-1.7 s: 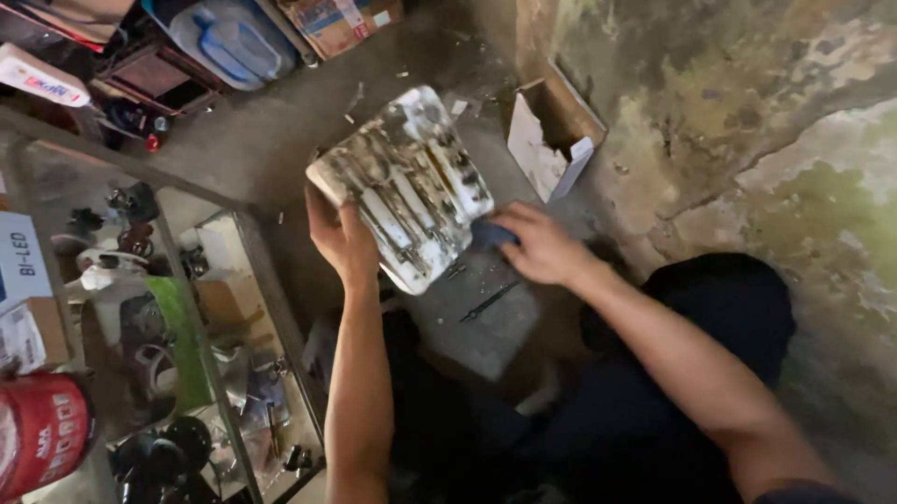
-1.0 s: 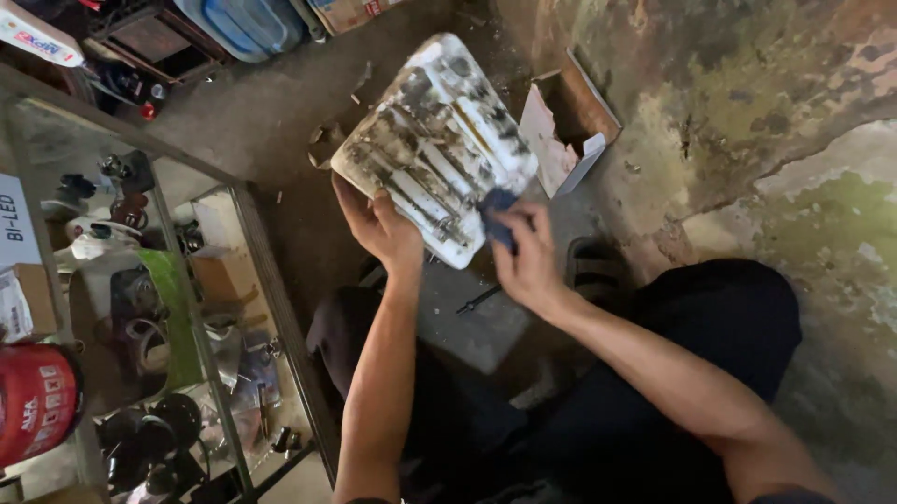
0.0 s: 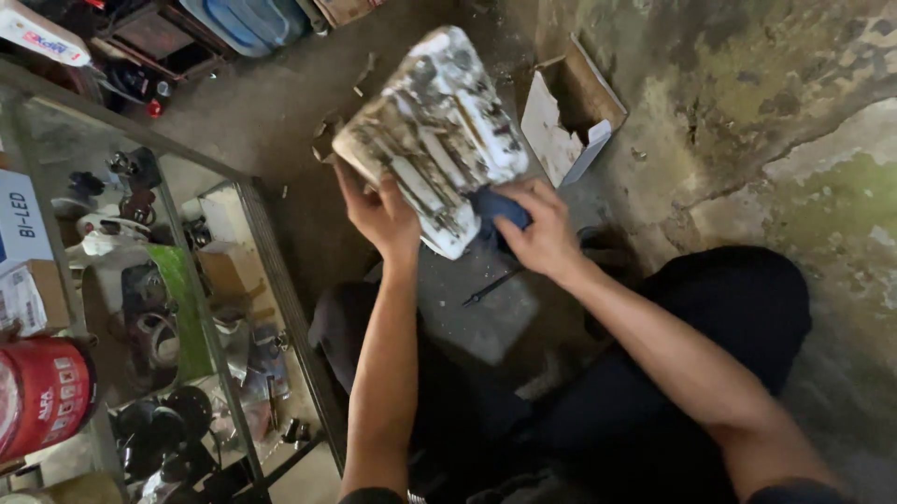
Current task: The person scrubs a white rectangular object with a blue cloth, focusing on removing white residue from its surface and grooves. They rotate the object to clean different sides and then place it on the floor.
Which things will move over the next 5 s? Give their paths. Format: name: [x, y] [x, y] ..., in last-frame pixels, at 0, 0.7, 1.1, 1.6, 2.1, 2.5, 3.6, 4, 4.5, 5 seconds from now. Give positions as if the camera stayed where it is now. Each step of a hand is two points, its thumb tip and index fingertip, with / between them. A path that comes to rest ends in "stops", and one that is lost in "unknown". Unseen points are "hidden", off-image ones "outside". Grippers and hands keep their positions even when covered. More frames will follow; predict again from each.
dirty white foam tool tray: [433, 141] [437, 149] [426, 163] [473, 96] [505, 108] [490, 111] [480, 141] [448, 120] [523, 135] [498, 165]
blue cloth: [498, 214] [499, 219] [534, 217] [531, 207] [554, 192] [541, 197] [615, 138] [515, 232] [524, 233] [613, 144]
left hand: [383, 173]/[338, 153] [370, 176]/[336, 150] [350, 175]/[336, 143] [454, 206]/[436, 178] [489, 206]/[474, 187] [490, 204]/[464, 184] [466, 231]/[442, 207] [449, 200]/[424, 183] [497, 231]/[472, 196] [474, 236]/[452, 202]
right hand: [499, 218]/[497, 193] [509, 212]/[515, 191] [521, 202]/[522, 183] [535, 180]/[526, 174] [572, 156]/[590, 142] [550, 175]/[576, 164] [640, 104]/[668, 103] [513, 232]/[536, 204] [521, 220]/[529, 198] [612, 136]/[626, 128]

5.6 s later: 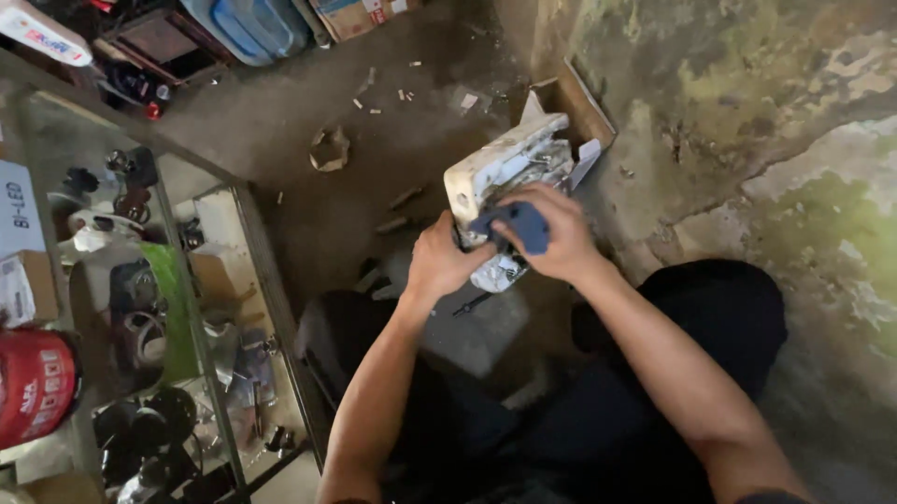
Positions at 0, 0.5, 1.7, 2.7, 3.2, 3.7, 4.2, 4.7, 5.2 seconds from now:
dirty white foam tool tray: [505, 182] [506, 207] [522, 206] [508, 194] [520, 201] [475, 176] [493, 199] [488, 204] [428, 180]
blue cloth: [516, 225] [566, 171] [607, 145] [548, 187] [576, 172] [620, 150] [566, 175] [557, 173] [596, 158]
left hand: [494, 245]/[460, 228] [480, 248]/[453, 224] [483, 236]/[467, 209] [493, 242]/[463, 222] [504, 251]/[471, 232] [436, 222]/[418, 199] [453, 233]/[432, 210] [459, 247]/[429, 227] [389, 231]/[371, 195]
right hand: [497, 222]/[508, 200] [587, 157]/[601, 138] [613, 132]/[654, 121] [531, 189]/[550, 170] [562, 167]/[583, 161] [626, 154]/[638, 136] [577, 162]/[594, 151] [576, 161]/[601, 127] [603, 160]/[616, 137]

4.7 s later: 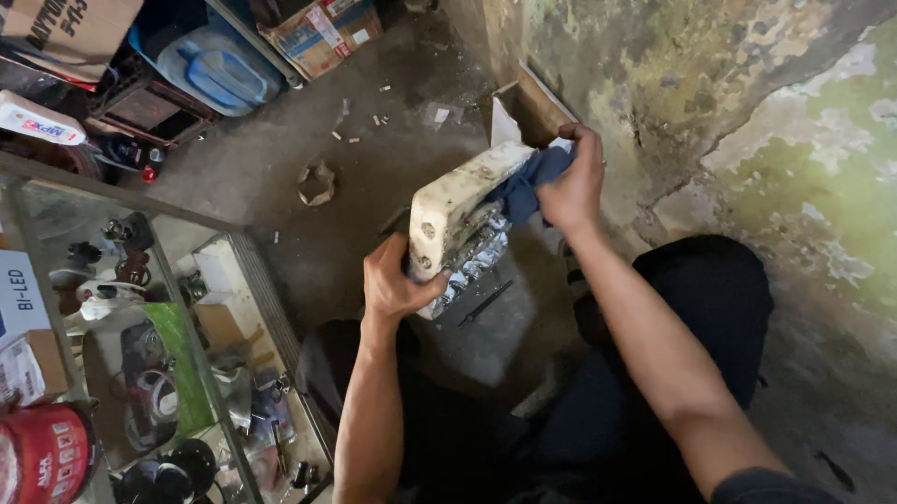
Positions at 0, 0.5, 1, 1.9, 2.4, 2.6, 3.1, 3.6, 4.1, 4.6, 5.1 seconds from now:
dirty white foam tool tray: [465, 224] [405, 210] [460, 209] [420, 208] [488, 212] [446, 214] [458, 235] [460, 241] [474, 234] [470, 237] [485, 191]
blue cloth: [530, 182] [567, 161] [520, 182] [580, 176] [523, 208] [545, 184] [498, 213] [502, 217] [504, 226] [511, 220] [510, 201]
left hand: [443, 270]/[412, 255] [374, 265]/[352, 233] [437, 256]/[410, 239] [390, 249]/[371, 232] [478, 255]/[447, 238] [444, 245]/[412, 230] [438, 251]/[417, 229] [444, 255]/[419, 230] [475, 257]/[443, 232] [468, 249]/[437, 237] [455, 225]/[442, 221]
right hand: [547, 167]/[564, 132] [574, 162]/[582, 138] [522, 198]/[535, 168] [593, 158]/[586, 157] [523, 193]/[531, 186] [555, 169]/[549, 168] [498, 231]/[496, 211] [524, 234]/[518, 205] [505, 234]/[501, 213] [521, 225]/[519, 203] [531, 211]/[543, 185]

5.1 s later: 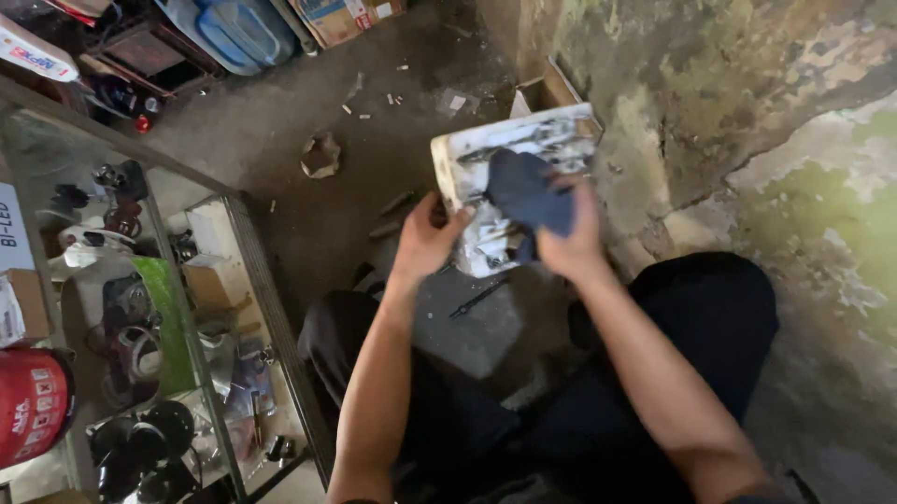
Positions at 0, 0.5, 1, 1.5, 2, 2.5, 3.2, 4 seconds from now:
dirty white foam tool tray: [505, 182] [496, 194] [495, 209] [487, 208] [435, 194] [482, 198] [477, 191] [478, 203]
blue cloth: [528, 195] [504, 214] [507, 219] [510, 223] [557, 209] [506, 223] [482, 227] [509, 220]
left hand: [471, 212]/[456, 206] [481, 247]/[460, 209] [467, 245]/[439, 198] [452, 246]/[431, 198] [399, 235]/[376, 191] [441, 238]/[417, 186] [440, 240]/[415, 179] [435, 247]/[416, 190]
right hand: [548, 208]/[564, 183] [507, 243]/[507, 217] [518, 239]/[512, 203] [519, 244]/[522, 218] [560, 224]/[562, 199] [514, 242]/[506, 208] [494, 245]/[486, 216] [516, 227]/[507, 205]

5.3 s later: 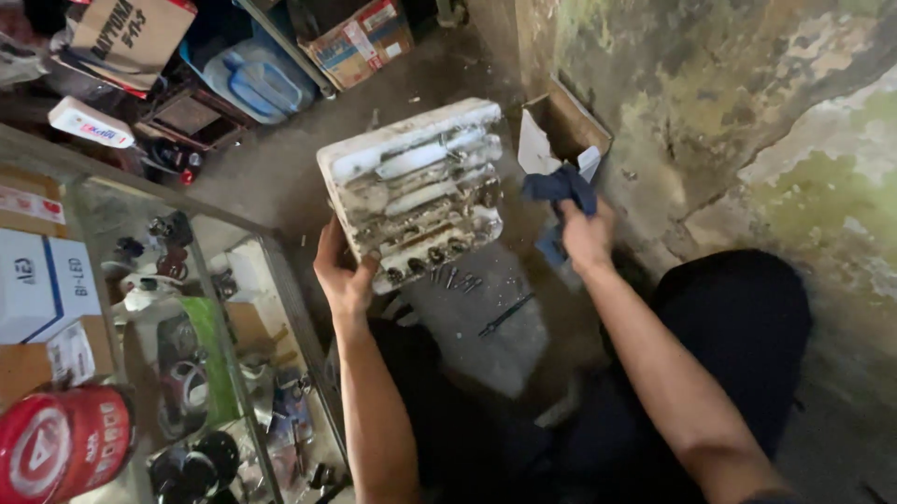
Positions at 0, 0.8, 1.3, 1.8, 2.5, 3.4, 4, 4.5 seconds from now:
dirty white foam tool tray: [418, 195] [496, 190] [510, 179] [522, 185] [489, 154] [502, 146] [524, 157] [527, 144]
blue cloth: [562, 200] [526, 229] [514, 206] [505, 231] [516, 205] [511, 219] [527, 241] [535, 230]
left hand: [372, 254]/[345, 212] [473, 237]/[442, 188] [468, 219]/[445, 191] [478, 225]/[453, 193] [461, 220]/[410, 182] [471, 218]/[422, 186] [493, 229]/[445, 186] [496, 229]/[462, 192]
right hand: [566, 205]/[568, 201] [522, 223]/[522, 223] [518, 239]/[520, 218] [499, 275]/[495, 246] [520, 244]/[516, 220] [513, 260]/[501, 233] [518, 233]/[513, 224] [561, 201]/[539, 205]

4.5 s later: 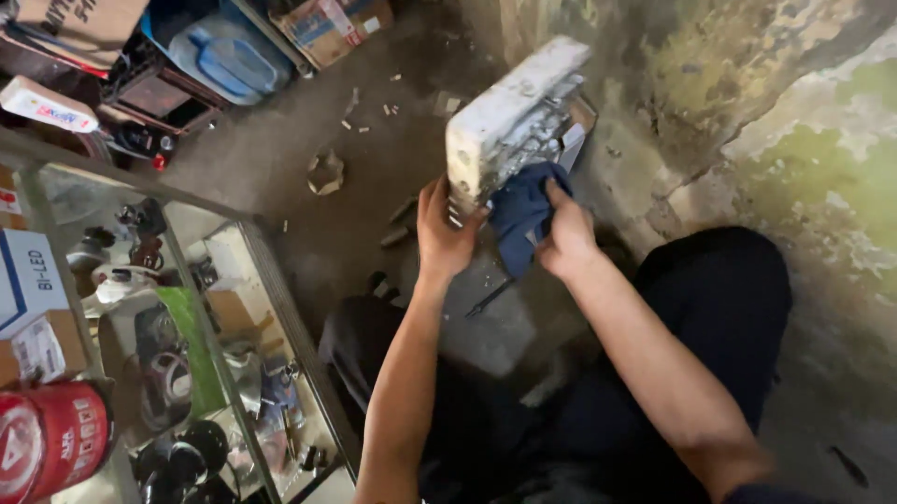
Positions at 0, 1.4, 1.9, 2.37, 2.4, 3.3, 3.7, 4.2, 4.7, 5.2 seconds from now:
dirty white foam tool tray: [514, 123] [515, 149] [494, 141] [479, 142] [477, 144] [450, 129] [469, 127] [489, 127] [441, 106] [504, 123]
blue cloth: [523, 213] [540, 216] [567, 189] [527, 188] [524, 190] [534, 184] [531, 180] [525, 182] [534, 198] [496, 228]
left hand: [483, 212]/[447, 173] [477, 222]/[447, 183] [462, 212]/[435, 178] [444, 207]/[423, 177] [443, 207]/[422, 177] [412, 207]/[389, 177] [435, 210]/[406, 173] [453, 215]/[415, 175] [420, 210]/[375, 173] [453, 219]/[416, 174]
right hand: [549, 182]/[526, 186] [557, 178]/[539, 180] [595, 159]/[573, 160] [518, 230]/[515, 208] [518, 233]/[514, 212] [525, 226]/[522, 215] [509, 208]/[533, 213] [509, 214]/[510, 202] [529, 201]/[542, 201] [488, 221]/[497, 215]

